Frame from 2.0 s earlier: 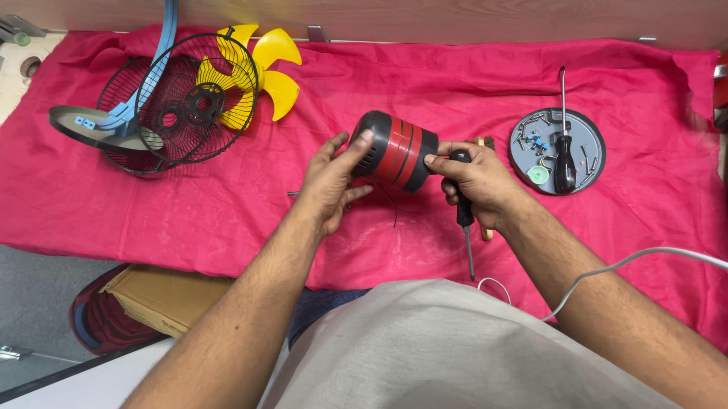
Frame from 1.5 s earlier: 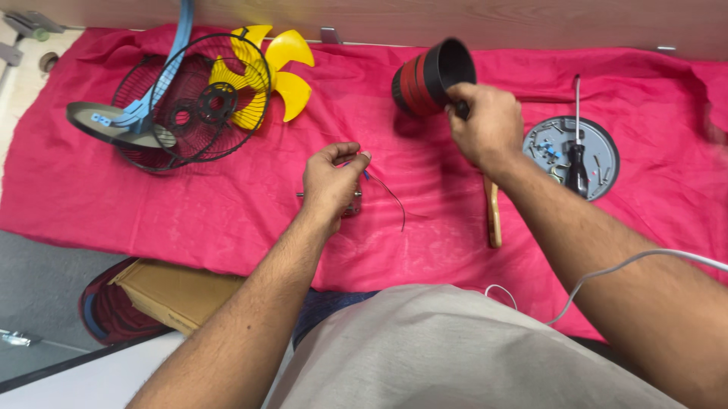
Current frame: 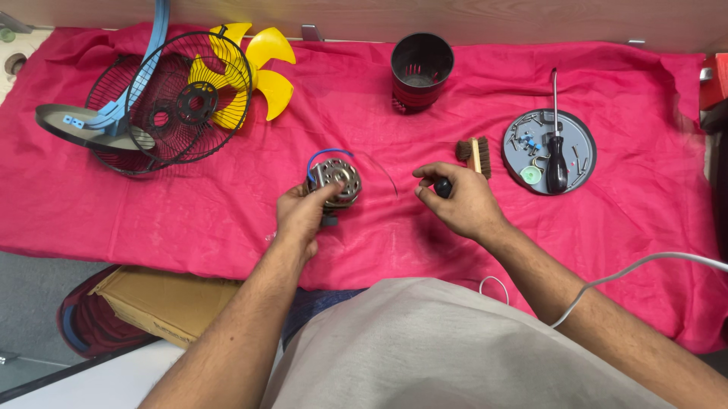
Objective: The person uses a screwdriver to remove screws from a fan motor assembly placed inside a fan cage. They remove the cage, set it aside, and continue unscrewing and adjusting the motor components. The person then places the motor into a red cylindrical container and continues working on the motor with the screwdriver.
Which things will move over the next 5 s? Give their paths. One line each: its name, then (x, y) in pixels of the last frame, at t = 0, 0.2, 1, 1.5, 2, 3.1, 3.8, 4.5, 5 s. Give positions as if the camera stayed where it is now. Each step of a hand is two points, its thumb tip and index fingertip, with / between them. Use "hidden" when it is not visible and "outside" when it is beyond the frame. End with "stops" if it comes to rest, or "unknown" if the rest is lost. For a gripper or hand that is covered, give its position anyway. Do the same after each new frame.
metal fan motor with wires: (334, 185) (351, 174) (400, 200) (419, 192) (436, 180) (401, 194) (402, 207) (406, 197) (408, 192)
black-handled screwdriver: (442, 189) (443, 189) (459, 239) (463, 242) (471, 231) (454, 233) (456, 240) (446, 239) (443, 239)
left hand: (339, 185)/(334, 182) (345, 174)/(355, 175) (364, 160)/(368, 166) (261, 141)/(278, 145) (258, 136)/(266, 151) (395, 199)/(384, 184) (396, 209)/(390, 198) (364, 181)/(374, 196) (362, 173)/(386, 190)
right hand: (415, 190)/(416, 174) (405, 176)/(410, 169) (409, 193)/(409, 204) (437, 183)/(431, 201) (455, 168)/(448, 187) (413, 196)/(410, 183) (409, 217)/(403, 193) (417, 196)/(408, 194) (425, 188)/(410, 190)

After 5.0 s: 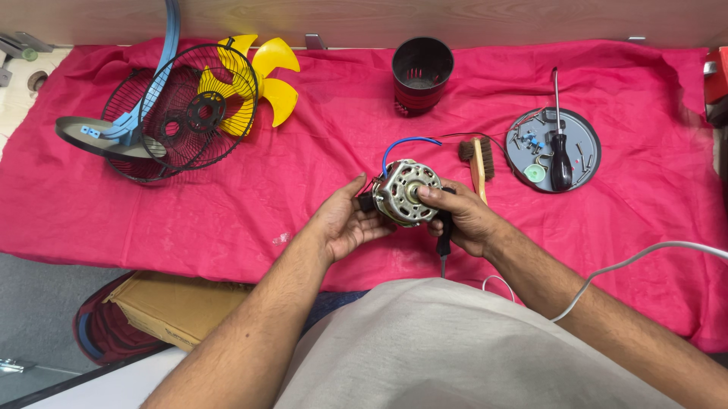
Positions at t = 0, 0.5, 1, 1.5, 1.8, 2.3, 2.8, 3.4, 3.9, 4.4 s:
metal fan motor with wires: (407, 193) (411, 192) (406, 200) (420, 173) (419, 173) (403, 164) (408, 164) (400, 163) (374, 179) (369, 187)
black-handled screwdriver: (444, 240) (442, 241) (443, 241) (442, 235) (443, 233) (434, 227) (441, 223) (437, 229) (469, 188) (462, 169)
left hand: (362, 176)/(387, 193) (368, 191)/(376, 188) (371, 181)/(381, 183) (375, 171)/(385, 170) (374, 174)/(387, 173) (362, 170)/(376, 169) (357, 168)/(367, 170) (420, 187)/(372, 135) (383, 194)/(368, 163) (378, 199)/(350, 167)
right hand: (423, 188)/(410, 192) (432, 190)/(415, 194) (420, 205)/(397, 180) (448, 167)/(425, 173) (449, 166)/(422, 172) (445, 155)/(416, 175) (448, 152)/(428, 163) (427, 165)/(426, 176) (470, 142)/(472, 136) (482, 122)/(483, 140)

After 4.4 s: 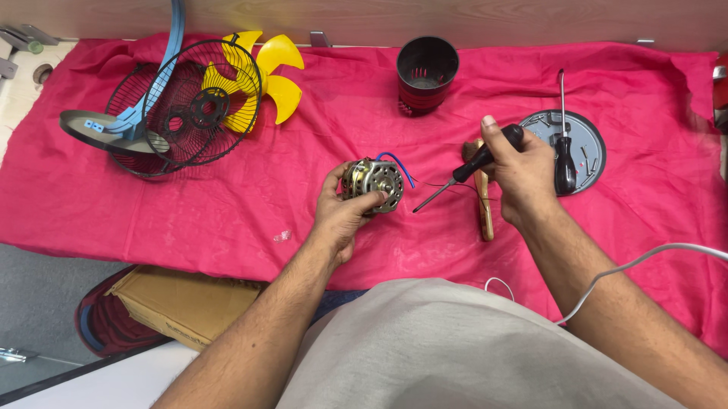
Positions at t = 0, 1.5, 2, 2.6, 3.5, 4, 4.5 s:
metal fan motor with wires: (373, 186) (406, 178) (393, 194) (372, 197) stops
black-handled screwdriver: (466, 169) (463, 224) (459, 232) (481, 173) (432, 143) (429, 150) (420, 156)
left hand: (382, 199)/(353, 166) (386, 207)/(354, 138) (393, 168)/(398, 174) (381, 187)/(356, 165) (376, 180)/(355, 163) (378, 183)/(358, 165) (376, 185)/(355, 169)
right hand: (488, 123)/(488, 141) (426, 162)/(424, 179) (416, 198)/(414, 187) (491, 122)/(489, 125) (473, 121)/(474, 116) (466, 132)/(471, 125) (443, 154)/(440, 129)

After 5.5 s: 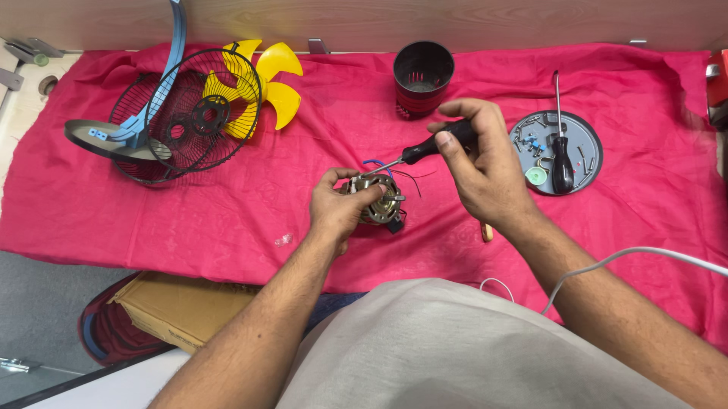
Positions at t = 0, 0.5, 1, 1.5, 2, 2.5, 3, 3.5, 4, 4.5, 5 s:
black-handled screwdriver: (419, 151) (416, 150) (414, 149) (410, 146) (402, 149) (400, 153) (411, 150) stops
left hand: (381, 190)/(360, 174) (381, 186)/(350, 173) (381, 188)/(351, 176) (377, 188)/(348, 177) (371, 188)/(342, 178) (371, 188)/(342, 180) (376, 187)/(347, 177) (375, 188)/(348, 176) (375, 191)/(347, 177) (373, 191)/(346, 179) (373, 194)/(346, 183)
right hand: (441, 138)/(443, 112) (437, 150)/(456, 95) (447, 139)/(456, 105) (445, 131)/(451, 107) (440, 131)/(443, 113) (436, 141)/(439, 117) (440, 140)/(452, 110) (458, 130)/(466, 97) (462, 127)/(465, 102) (463, 136)/(470, 108) (462, 136)/(465, 107)

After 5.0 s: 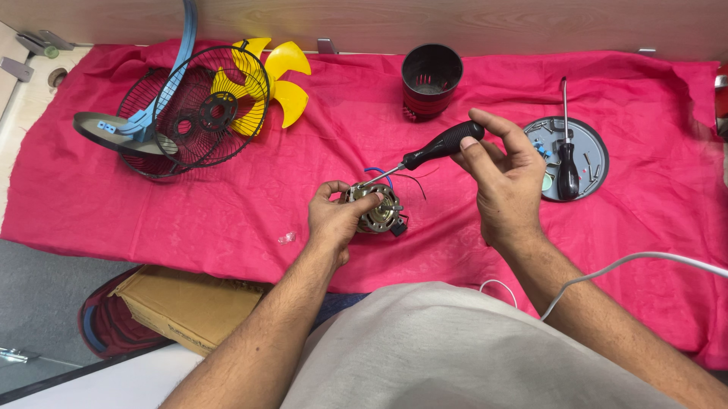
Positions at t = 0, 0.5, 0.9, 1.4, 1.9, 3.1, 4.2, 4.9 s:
metal fan motor with wires: (372, 208) (371, 209) (370, 209) (368, 210) (361, 215) (368, 206) (384, 196) (392, 193)
black-handled screwdriver: (421, 156) (417, 159) (415, 162) (408, 159) (399, 162) (406, 150) (417, 139) (419, 138)
left hand: (378, 197)/(351, 186) (376, 199)/(349, 188) (376, 198)/(349, 187) (372, 199)/(345, 189) (364, 203)/(338, 193) (373, 195)/(347, 184) (386, 184)/(363, 174) (393, 182)/(371, 172)
right hand: (469, 142)/(473, 114) (462, 145)/(469, 120) (458, 144)/(463, 122) (446, 142)/(453, 112) (441, 142)/(443, 116) (451, 126)/(456, 91) (460, 121)/(468, 85) (452, 121)/(462, 84)

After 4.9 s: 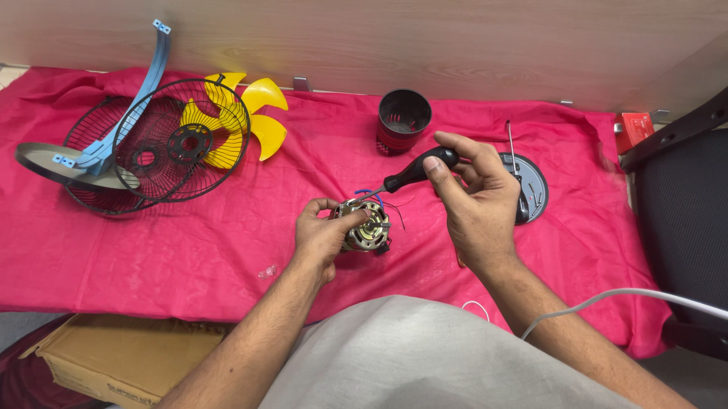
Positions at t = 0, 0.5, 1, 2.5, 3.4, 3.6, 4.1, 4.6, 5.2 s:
right hand: (432, 166)/(440, 135) (433, 165)/(440, 136) (438, 160)/(447, 133) (433, 163)/(436, 140) (434, 161)/(435, 132) (429, 163)/(433, 140) (428, 162)/(432, 138) (425, 163)/(429, 138) (423, 162)/(431, 147)

